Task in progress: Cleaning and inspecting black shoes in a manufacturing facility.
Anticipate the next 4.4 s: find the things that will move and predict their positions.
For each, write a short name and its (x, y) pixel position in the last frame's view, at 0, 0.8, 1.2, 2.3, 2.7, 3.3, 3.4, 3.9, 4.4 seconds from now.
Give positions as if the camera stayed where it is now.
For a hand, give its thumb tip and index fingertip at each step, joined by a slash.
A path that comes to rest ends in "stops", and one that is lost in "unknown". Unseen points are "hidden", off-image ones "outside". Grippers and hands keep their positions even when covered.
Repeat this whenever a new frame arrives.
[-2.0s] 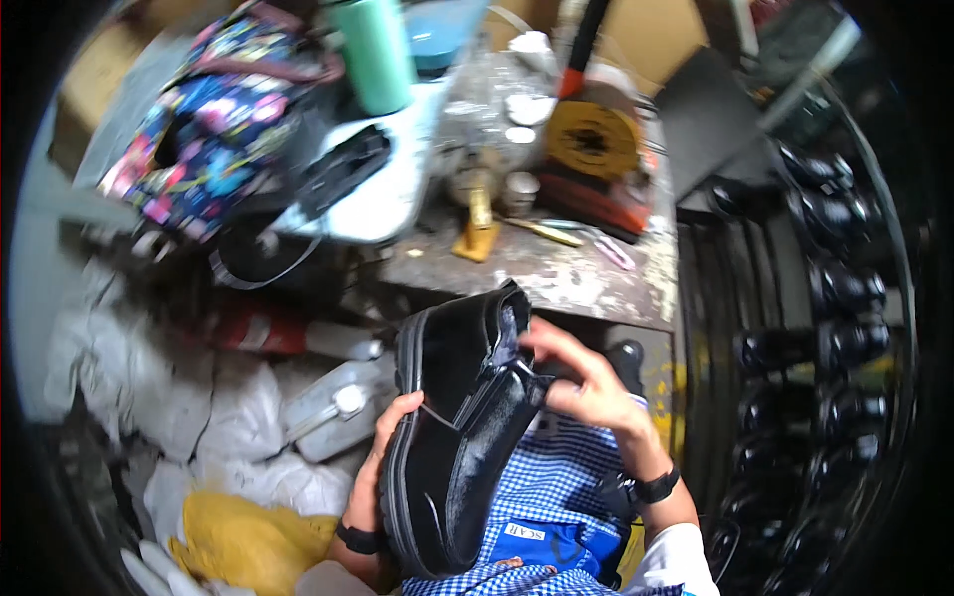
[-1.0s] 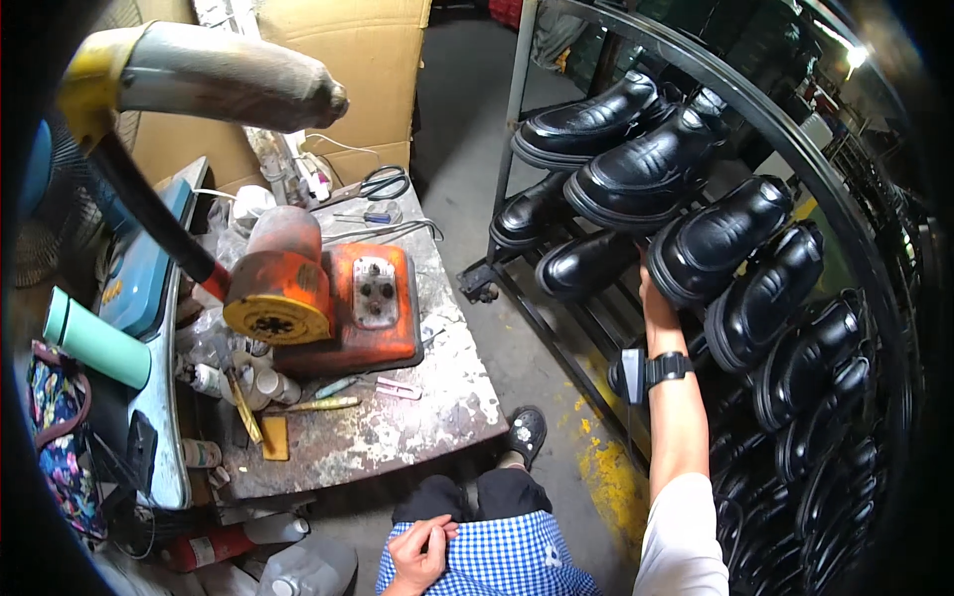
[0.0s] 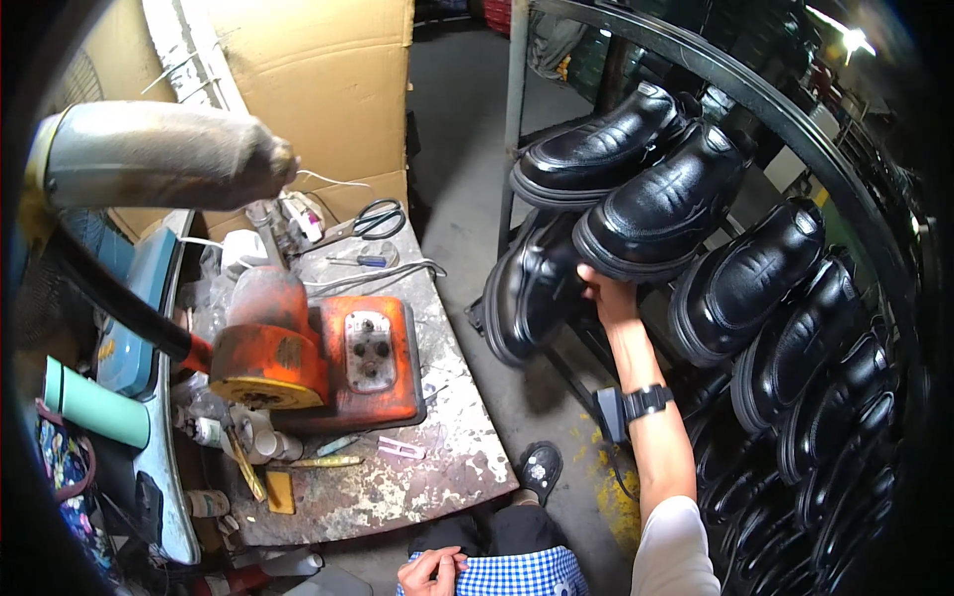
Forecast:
black leather shoe: (534, 288) outside outside outside outside outside outside outside outside
left hand: (447, 555)/(456, 549) outside/(456, 544) outside/(433, 567) outside outside outside outside outside outside
right hand: (590, 264)/(603, 244) outside/(614, 565) outside/(593, 585) outside outside/(638, 553) outside/(610, 581) outside (286, 514)/(296, 474) (264, 464)/(267, 441)

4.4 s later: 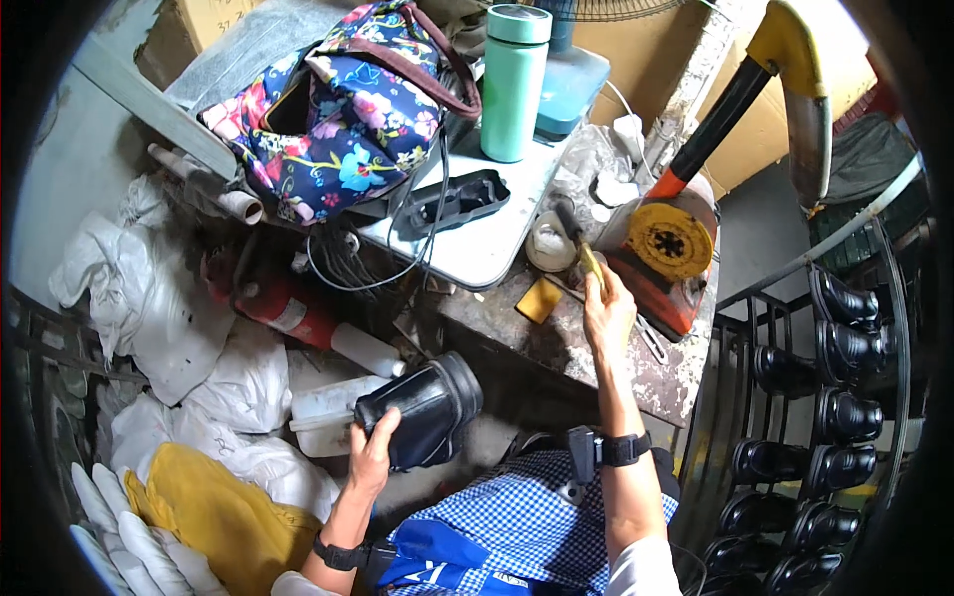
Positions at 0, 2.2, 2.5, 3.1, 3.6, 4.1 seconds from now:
black leather shoe: (420, 413) (408, 412) (416, 413) (406, 411) (374, 416) (370, 427)
wooden-handled brush: (581, 247) (476, 412) (480, 411) (593, 327) (572, 240) (567, 257)
left hand: (392, 415)/(390, 400) (363, 391)/(370, 386) (379, 393)/(385, 388) (360, 390)/(368, 388) (328, 397)/(337, 391) (294, 398)/(316, 384)
right hand: (591, 274)/(599, 262) (535, 444)/(527, 433) (531, 437)/(521, 428) (613, 382)/(604, 368) (572, 258)/(577, 253) (517, 461)/(542, 390)

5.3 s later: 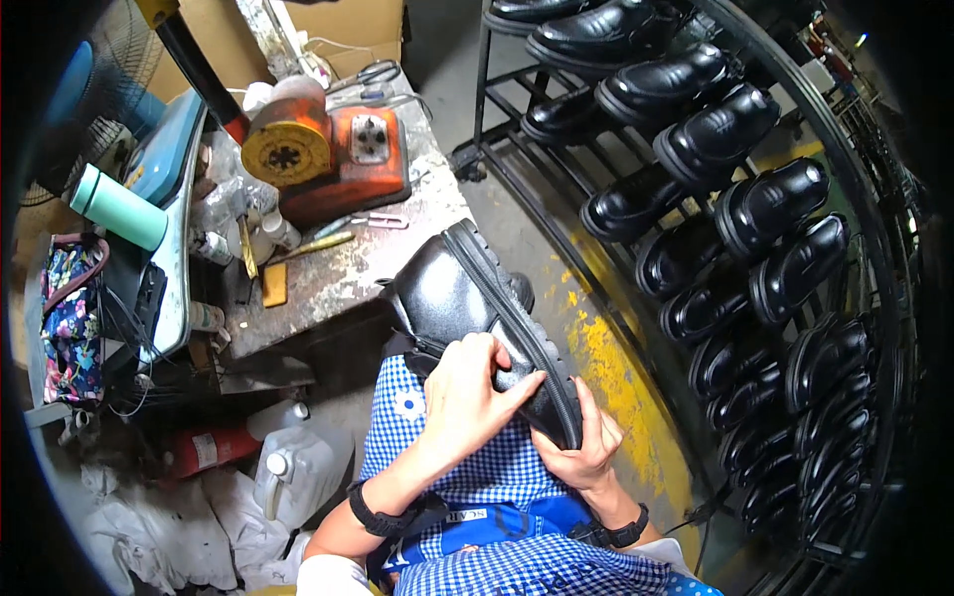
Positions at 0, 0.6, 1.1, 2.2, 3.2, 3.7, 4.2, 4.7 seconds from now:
black leather shoe: (484, 320) (477, 331) (477, 329) (571, 242) (522, 103) (511, 90) stops
left hand: (535, 377)/(498, 365) (518, 376)/(491, 353) (514, 370)/(490, 352) (403, 343)/(412, 334) (434, 321)/(439, 322) (436, 311)/(441, 316) (452, 336)/(458, 341) (431, 341)/(436, 344)
right hand: (543, 424)/(582, 379) (542, 429)/(576, 388) (541, 427)/(577, 384) (611, 327)/(631, 299) (528, 109)/(552, 121) (528, 122)/(526, 127) (553, 34)/(526, 45) (526, 13)/(517, 52)

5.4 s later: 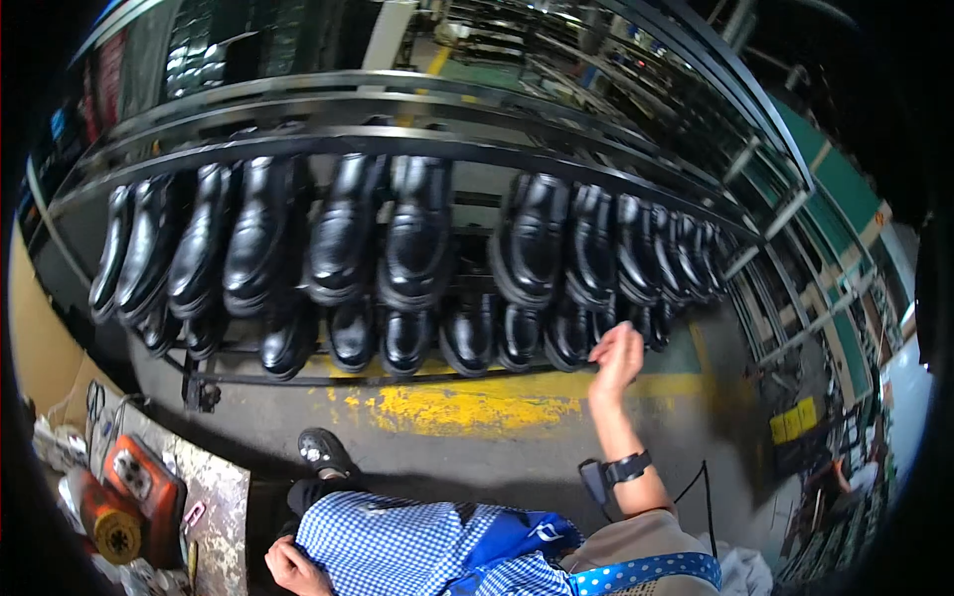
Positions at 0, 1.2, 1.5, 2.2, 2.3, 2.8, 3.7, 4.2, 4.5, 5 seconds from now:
black leather shoe: (713, 256) (721, 262) (745, 285) (681, 348) (636, 358) (528, 532) (753, 323) (736, 268) stops
black leather shoe: (692, 256) (692, 256) (692, 256) (692, 256) (692, 256) (692, 256) (692, 256) (692, 256) (692, 256) (717, 318)
left hand: (282, 546)/(290, 542) outside (212, 547)/(223, 537) (330, 450)/(350, 453) (366, 450)/(383, 444) (400, 491)/(398, 471) (335, 491)/(334, 477) (222, 529)/(222, 517) (239, 535)/(242, 526) (267, 524)/(268, 511)
right hand: (626, 327)/(615, 334) (718, 279)/(716, 289) (728, 299)/(741, 307) (687, 402)/(676, 385) (655, 408)/(639, 392) (581, 471)/(563, 417) (731, 366)/(728, 361) (734, 286)/(733, 293) (714, 283)/(695, 293) (711, 378)/(702, 370)

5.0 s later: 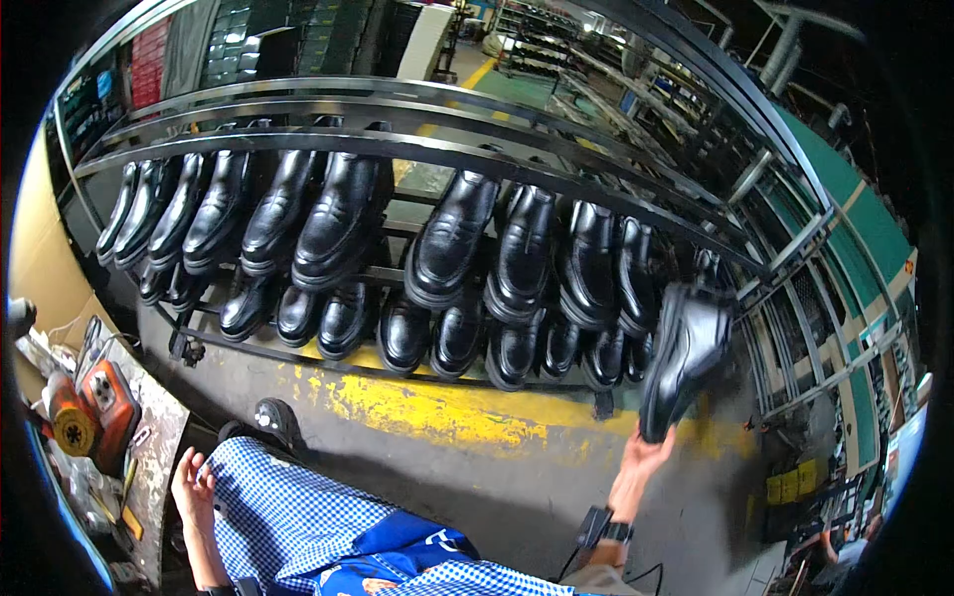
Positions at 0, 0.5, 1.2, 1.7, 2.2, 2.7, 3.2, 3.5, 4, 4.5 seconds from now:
black leather shoe: (684, 358) (293, 422) (193, 464) (197, 464) (207, 457) (214, 458) (158, 423) (120, 355) (74, 301) (89, 323)
left hand: (185, 455)/(192, 447) (324, 471)/(277, 440) (224, 486)/(205, 473) unknown
right hand: (675, 428)/(668, 416) (409, 482)/(394, 447) (280, 501)/(279, 474) (299, 509)/(289, 490) (305, 499)/(291, 491) (304, 473)/(300, 465) (237, 453)/(244, 398) (160, 373)/(159, 319) (82, 315)/(80, 267) (111, 339)/(119, 289)

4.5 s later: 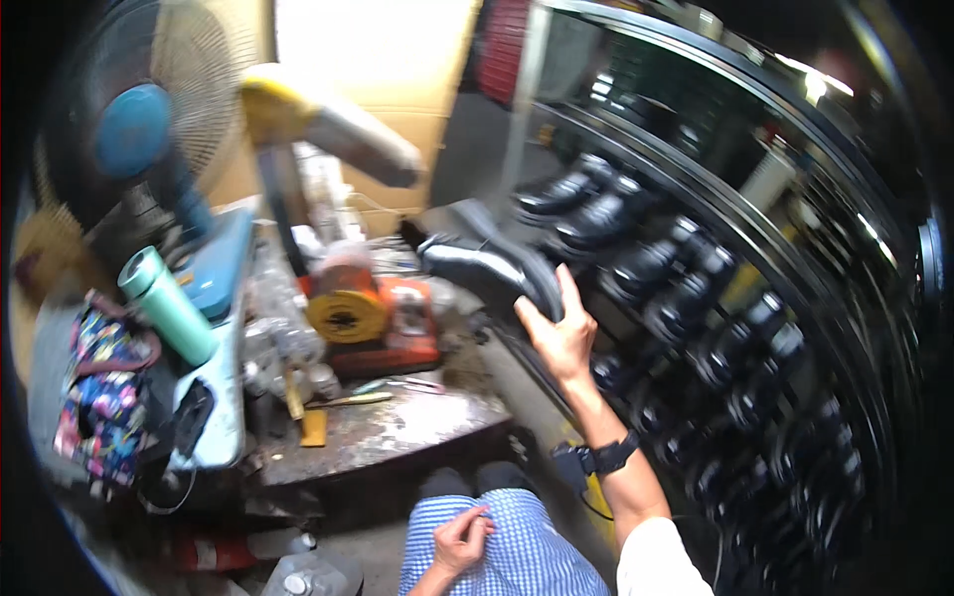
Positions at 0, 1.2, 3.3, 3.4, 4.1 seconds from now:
black leather shoe: (484, 261) (843, 534) stops
black leather shoe: (838, 509) (838, 509) (681, 571) (689, 566) (840, 526)
left hand: (476, 520)/(482, 510) (445, 479)/(453, 471) (636, 524)/(637, 499) (633, 523)/(633, 499) (573, 513)/(580, 503)

